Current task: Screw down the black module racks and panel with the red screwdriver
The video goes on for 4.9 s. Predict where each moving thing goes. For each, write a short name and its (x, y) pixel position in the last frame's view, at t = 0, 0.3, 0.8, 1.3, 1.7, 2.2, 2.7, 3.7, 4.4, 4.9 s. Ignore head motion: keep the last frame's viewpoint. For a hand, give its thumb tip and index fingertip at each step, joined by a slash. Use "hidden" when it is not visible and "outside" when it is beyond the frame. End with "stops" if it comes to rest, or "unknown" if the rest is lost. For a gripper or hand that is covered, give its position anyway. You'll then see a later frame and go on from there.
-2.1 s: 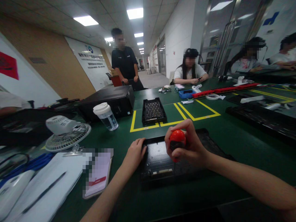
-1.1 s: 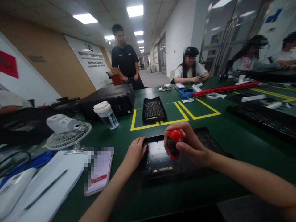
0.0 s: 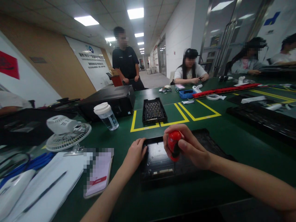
right hand: (169, 140)/(156, 130) (167, 147)/(163, 131) (165, 152)/(167, 130) (171, 138)/(156, 128) (169, 138)/(157, 129) (165, 147)/(165, 131) (160, 153)/(166, 132) (163, 152)/(158, 133) (157, 147)/(159, 134) (156, 138)/(158, 131)

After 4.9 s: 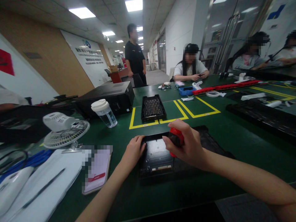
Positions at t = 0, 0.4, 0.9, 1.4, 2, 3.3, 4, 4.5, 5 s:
red and black screwdriver: (175, 140) (177, 138) (178, 140) (175, 135) (177, 123) (179, 119) stops
left hand: (132, 141)/(133, 134) (132, 140)/(134, 134) (134, 145)/(134, 140) (135, 160)/(135, 157) (141, 149)/(140, 149) (150, 153)/(152, 151) (144, 152)/(146, 148) (144, 151)/(145, 148) (144, 149)/(146, 148)
right hand: (154, 135)/(156, 127) (153, 132)/(158, 124) (155, 137)/(157, 124) (154, 131)/(157, 114) (172, 104)/(173, 99) (170, 102)/(170, 99) (179, 101)/(178, 93) (182, 102)/(180, 94) (183, 105)/(181, 94)

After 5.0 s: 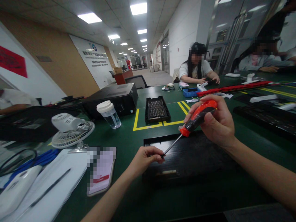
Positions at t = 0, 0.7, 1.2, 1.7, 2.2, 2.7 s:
red and black screwdriver: (191, 125) (190, 126) (191, 126) (188, 129) (162, 146) (152, 149)
small black screw: (163, 157) (162, 155) (161, 154) (164, 163) (151, 181) (145, 183)
left hand: (150, 154)/(152, 153) (150, 154)/(153, 152) (147, 152)/(152, 145) (136, 143)/(138, 136) (137, 147)/(139, 140) (136, 147)/(139, 141)
right hand: (195, 111)/(193, 98) (195, 120)/(192, 97) (196, 121)/(195, 97) (190, 124)/(186, 95) (155, 145)/(149, 118) (142, 152)/(135, 126)

